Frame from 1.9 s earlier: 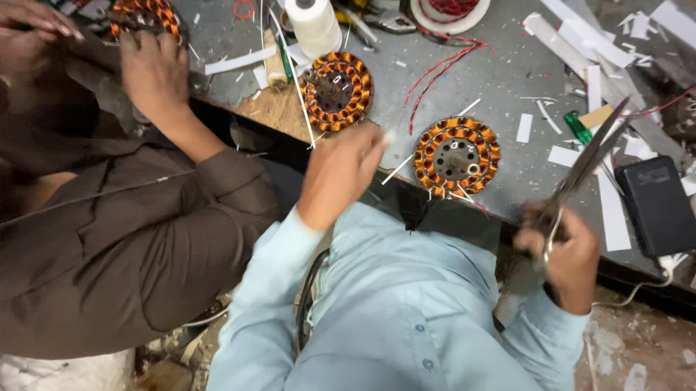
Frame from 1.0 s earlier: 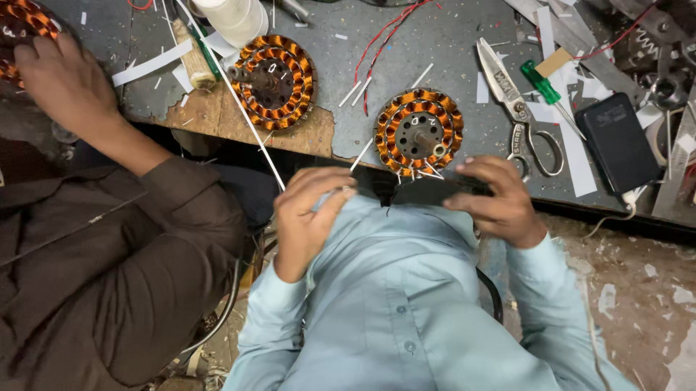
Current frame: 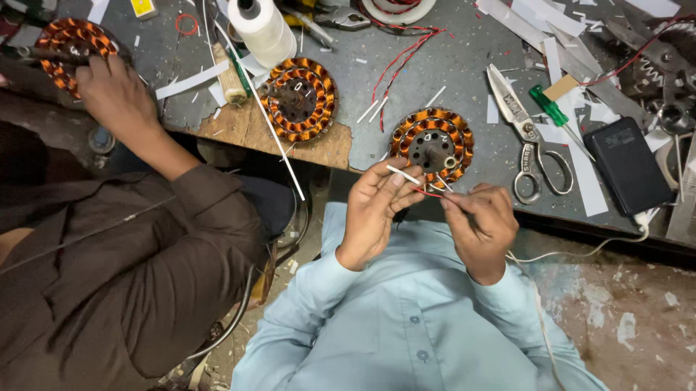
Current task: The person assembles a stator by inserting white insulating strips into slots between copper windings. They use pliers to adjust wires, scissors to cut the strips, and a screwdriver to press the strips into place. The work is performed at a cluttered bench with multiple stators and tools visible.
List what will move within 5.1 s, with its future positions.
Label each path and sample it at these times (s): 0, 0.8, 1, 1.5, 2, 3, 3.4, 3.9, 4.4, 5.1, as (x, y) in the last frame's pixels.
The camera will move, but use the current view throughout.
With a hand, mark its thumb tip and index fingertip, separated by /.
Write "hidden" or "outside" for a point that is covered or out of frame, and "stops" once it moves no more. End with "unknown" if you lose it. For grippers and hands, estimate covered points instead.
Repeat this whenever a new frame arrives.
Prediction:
copper-wound stator with lead wires: (432, 147) (432, 147) (432, 147) (432, 147) (432, 147) (432, 147) (432, 147) (432, 147) (432, 147) (442, 159)
short white insulating sleeve: (403, 175) (431, 202) (443, 206) (469, 216) (459, 204) (461, 204) (460, 208) (459, 205) (469, 211) (481, 203)
left hand: (397, 177)/(405, 163) (412, 204)/(414, 193) (403, 224)/(408, 213) (461, 298)/(487, 279) (450, 205)/(458, 192) (448, 204)/(463, 185) (446, 201)/(456, 189) (439, 201)/(448, 197) (454, 210)/(463, 203) (448, 163)/(469, 153)
right hand: (445, 203)/(453, 195) (456, 213)/(464, 201) (494, 219)/(502, 210) (471, 226)/(467, 213) (462, 218)/(461, 210) (468, 212)/(467, 207) (463, 217)/(465, 208) (464, 217)/(456, 213) (473, 220)/(462, 218) (504, 243)/(496, 230)

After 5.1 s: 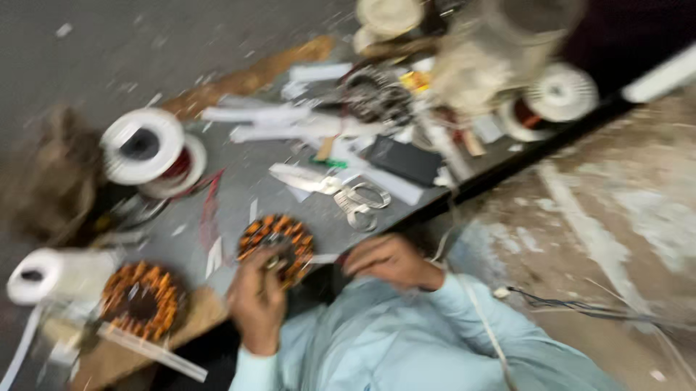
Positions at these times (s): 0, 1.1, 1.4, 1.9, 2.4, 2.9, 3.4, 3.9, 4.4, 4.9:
copper-wound stator with lead wires: (275, 249) (258, 261) (265, 255) (260, 259) (268, 256) (266, 259) (266, 261) (262, 256) (255, 268) (258, 259)
short white insulating sleeve: (323, 258) (260, 270) (256, 274) (267, 270) (286, 252) (277, 256) (260, 264) (261, 248) (254, 270) (272, 272)
left hand: (265, 262)/(270, 245) (288, 293)/(276, 289) (273, 276)/(262, 256) (274, 283)/(263, 285) (269, 279)/(261, 281) (256, 283)/(248, 283) (230, 291)/(219, 292) (218, 295)/(206, 297) (205, 300)/(195, 298) (274, 278)/(264, 256)
right hand: (363, 272)/(350, 267) (297, 239)/(297, 235) (286, 247)/(286, 241) (293, 244)/(303, 234) (310, 238)/(306, 233) (305, 241)/(302, 230) (299, 242)/(296, 236) (300, 238)/(297, 226) (295, 246)/(289, 240) (300, 259)/(296, 252)

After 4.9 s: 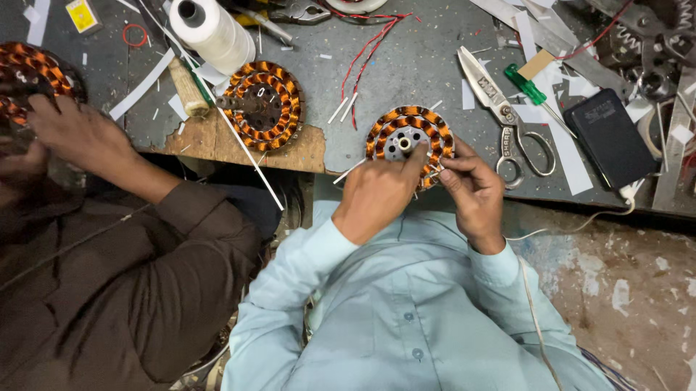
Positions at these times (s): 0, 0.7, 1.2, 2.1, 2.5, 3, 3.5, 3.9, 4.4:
copper-wound stator with lead wires: (410, 146) (409, 148) (403, 144) (434, 141) (418, 134) stops
short white insulating sleeve: (437, 168) (437, 169) (444, 153) stops
short white insulating sleeve: (349, 106) (349, 106) (349, 106) (353, 102) (366, 127) (387, 166) (420, 188) (398, 169) (401, 178)
long white insulating tube: (386, 143) (386, 143) (386, 143) (377, 116) (360, 112) (369, 109) stops
twisted red and black wire: (365, 64) (365, 64) (365, 64) (367, 62) (374, 75) (378, 79) stops
left hand: (414, 174)/(423, 148) (414, 172)/(416, 165) (367, 185)/(369, 172) (370, 124)/(365, 121) (343, 108)/(337, 107) (378, 169)/(381, 157) (418, 193)/(425, 176) (391, 175)/(398, 158) (397, 184)/(404, 170)
right hand: (441, 173)/(442, 165) (443, 172)/(459, 144) (456, 165)/(470, 142) (455, 151)/(447, 148) (440, 172)/(450, 167) (457, 207)/(457, 197) (464, 217)/(466, 209) (454, 202)/(461, 199) (450, 199)/(458, 196)

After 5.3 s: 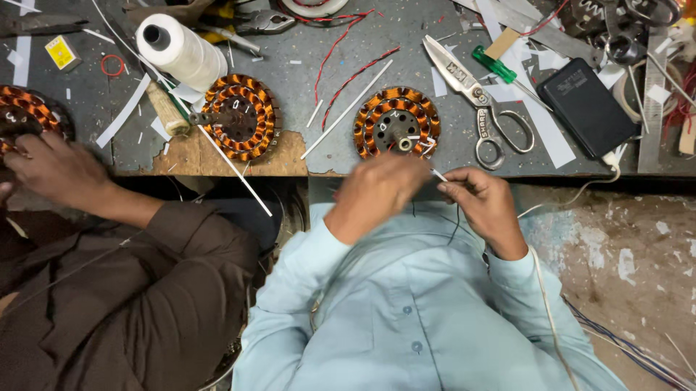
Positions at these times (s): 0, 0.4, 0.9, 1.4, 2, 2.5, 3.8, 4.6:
left hand: (420, 193)/(432, 183) (414, 177)/(425, 160) (414, 175)/(427, 164) (415, 173)/(424, 164) (414, 173)/(425, 163) (415, 174)/(428, 160) (386, 160)/(387, 146) (402, 160)/(396, 154)
right hand: (444, 188)/(445, 182) (446, 188)/(446, 182) (445, 183)/(444, 173) (445, 184)/(446, 175) (447, 180)/(444, 172) (444, 176)/(446, 166) (447, 165)/(453, 159) (422, 154)/(438, 155)

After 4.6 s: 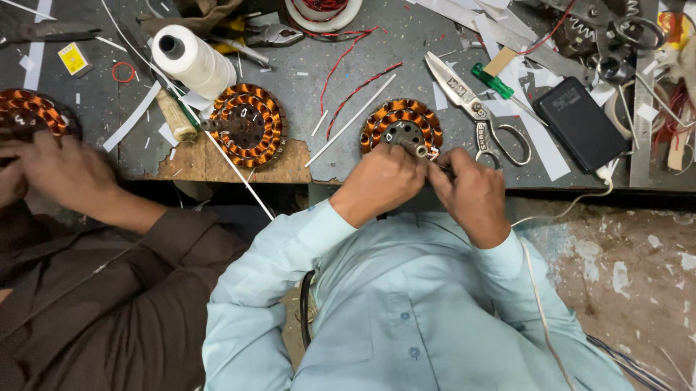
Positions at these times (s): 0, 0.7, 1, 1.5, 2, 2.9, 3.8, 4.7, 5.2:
copper-wound stator with lead wires: (401, 137) (409, 135) (407, 142) (410, 143) (405, 144) (401, 144) (401, 143) (405, 146) (395, 151)
short white insulating sleeve: hidden hidden (461, 166) (453, 152) (440, 157) (430, 154) (431, 157) (434, 170) (423, 168)
left hand: (411, 172)/(406, 165) (424, 168)/(416, 166) (393, 177)/(390, 172) (384, 159)/(380, 148) (370, 140)/(361, 130) (363, 133)/(356, 125) (346, 126)/(341, 119) (432, 204)/(418, 167) (313, 171)/(309, 160)
right hand: (431, 166)/(446, 167) (440, 161)/(450, 161) (434, 164)/(451, 164) (450, 161)/(451, 148) (449, 158)/(451, 151) (445, 156)/(446, 151) (446, 161)/(445, 154) (441, 166)/(445, 158) (414, 230)/(413, 221)

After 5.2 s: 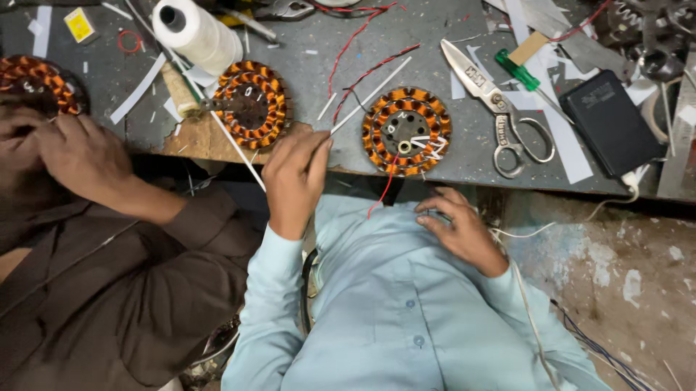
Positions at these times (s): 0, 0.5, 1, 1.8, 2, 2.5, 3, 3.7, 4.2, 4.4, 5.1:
short white insulating sleeve: (327, 105) (364, 134) (400, 162) (400, 166) (426, 190) (433, 202) (458, 195) (468, 195) (471, 197) (471, 198) (457, 191)
left hand: (330, 146)/(327, 135) (349, 107)/(348, 96) (401, 163)/(406, 147) (405, 170)/(406, 157) (422, 191)/(424, 181) (415, 224)/(416, 215) (442, 221)/(452, 213) (433, 186)/(446, 172) (437, 193)/(449, 184) (439, 192)/(450, 183) (430, 183)/(466, 152)
right hand: (428, 218)/(427, 209) (461, 232)/(453, 227) (443, 189)/(443, 176) (437, 191)/(441, 180) (436, 196)/(441, 175) (474, 199)/(473, 192) (462, 206)/(460, 197) (471, 204)/(471, 197) (472, 205)/(473, 196) (470, 205)/(472, 195) (464, 205)/(469, 187)

